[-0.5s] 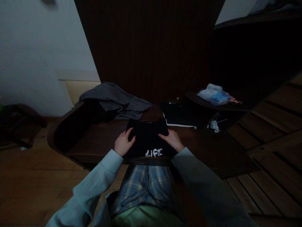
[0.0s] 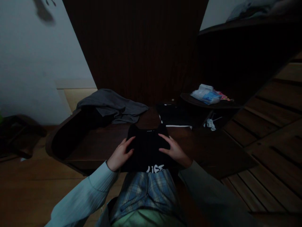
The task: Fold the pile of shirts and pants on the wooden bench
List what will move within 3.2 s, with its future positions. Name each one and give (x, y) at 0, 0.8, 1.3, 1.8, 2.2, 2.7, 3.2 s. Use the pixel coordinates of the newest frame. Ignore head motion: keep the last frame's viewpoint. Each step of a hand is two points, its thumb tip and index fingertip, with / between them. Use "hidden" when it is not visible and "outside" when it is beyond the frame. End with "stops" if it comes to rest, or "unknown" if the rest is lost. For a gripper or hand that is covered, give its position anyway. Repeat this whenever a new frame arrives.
folded black T-shirt with white lettering: (148, 149) (174, 113) (175, 115) stops
left hand: (133, 150)/(135, 137) (168, 115)/(167, 110) (164, 121)/(163, 117) (150, 123)/(152, 120) (136, 122)/(131, 112) (129, 118)/(129, 116) (135, 120)/(137, 119)
right hand: (160, 149)/(158, 134) (182, 112)/(183, 107) (190, 115)/(190, 116) (189, 116)/(191, 114) (173, 114)/(172, 110) (148, 118)/(146, 113) (141, 113)/(143, 111)

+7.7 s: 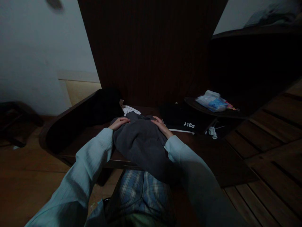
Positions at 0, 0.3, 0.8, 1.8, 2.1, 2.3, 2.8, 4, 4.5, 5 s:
gray shirt: (142, 144) (140, 152) (138, 147) (139, 150) (138, 151) (138, 146) (140, 149) (139, 152) (142, 154) (145, 157)
left hand: (130, 120)/(130, 123) (131, 123)/(132, 115) (128, 126)/(130, 121) (127, 121)/(127, 119) (103, 109)/(104, 110) (97, 110)/(100, 110) (101, 109)/(104, 110) (124, 113)/(123, 121) (140, 140)/(141, 139) (140, 140)/(142, 138)
right hand: (151, 120)/(149, 118) (149, 130)/(146, 128) (162, 113)/(162, 111) (147, 126)/(149, 114) (148, 127)/(147, 124) (161, 116)/(161, 112) (172, 114)/(174, 111) (159, 114)/(157, 113) unknown

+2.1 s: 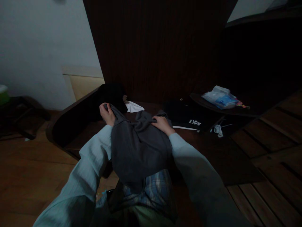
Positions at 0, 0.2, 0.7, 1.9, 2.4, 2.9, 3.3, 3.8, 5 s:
gray shirt: (141, 146) (141, 142) (144, 145) (142, 148) (145, 150) (148, 152) (142, 150) (138, 145) (139, 159)
left hand: (106, 105)/(108, 105) (101, 105)/(104, 105) (104, 105)/(107, 105) (127, 108)/(126, 117) (143, 136)/(144, 134) (143, 136)/(146, 134) (131, 114)/(133, 115) (122, 112)/(119, 109) (139, 120)/(140, 117)
right hand: (151, 123)/(151, 120) (165, 112)/(165, 109) (176, 110)/(178, 107) (163, 110)/(161, 109) unknown

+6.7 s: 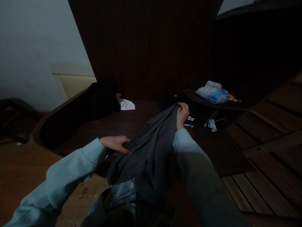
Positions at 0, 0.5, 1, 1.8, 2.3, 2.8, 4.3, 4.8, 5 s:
gray shirt: (149, 153) (148, 151) (146, 149) (138, 146) (141, 145) (142, 148) (142, 150) stops
left hand: (131, 155)/(134, 152) (122, 153)/(126, 148) (118, 142)/(118, 143) (124, 120)/(122, 119) (120, 135)/(122, 131) (125, 133)/(125, 125) (88, 109)/(91, 111) (104, 141)/(109, 127) (105, 139)/(107, 130)
right hand: (181, 109)/(176, 105) (186, 107)/(185, 100) (186, 107)/(189, 100) (176, 107)/(177, 102) (188, 97)/(187, 102) (150, 115)/(148, 107) (136, 137)/(132, 127) (136, 135)/(133, 126) (135, 134)/(133, 126)

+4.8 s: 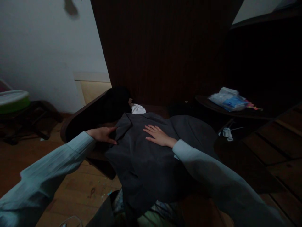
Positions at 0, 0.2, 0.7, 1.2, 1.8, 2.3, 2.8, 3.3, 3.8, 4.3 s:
left hand: (117, 142)/(121, 129) (117, 141)/(119, 132) (121, 134)/(123, 130) (124, 124)/(124, 121) (118, 122)/(116, 123) (118, 122)/(116, 123) (120, 122)/(120, 121) (115, 117)/(115, 120) (119, 111)/(122, 110) (125, 127)/(121, 126)
right hand: (146, 139)/(143, 130) (146, 138)/(143, 129) (146, 147)/(147, 135) (155, 126)/(151, 126) (170, 123)/(168, 119) (174, 123)/(173, 121) (181, 107)/(183, 101) (132, 140)/(129, 131) (136, 136)/(136, 132) unknown

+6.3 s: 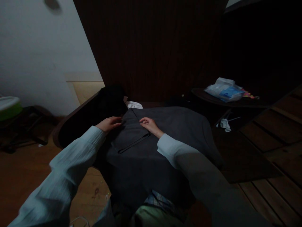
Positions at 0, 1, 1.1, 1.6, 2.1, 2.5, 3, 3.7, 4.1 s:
left hand: (121, 123)/(121, 119) (131, 121)/(131, 115) stops
right hand: (140, 125)/(139, 122) (142, 126)/(141, 125) (143, 125)/(143, 123) (128, 145)/(126, 141) (126, 149)/(127, 150) (129, 140)/(126, 140) (137, 138)/(134, 136) (137, 143)/(136, 143) (138, 137)/(134, 134)

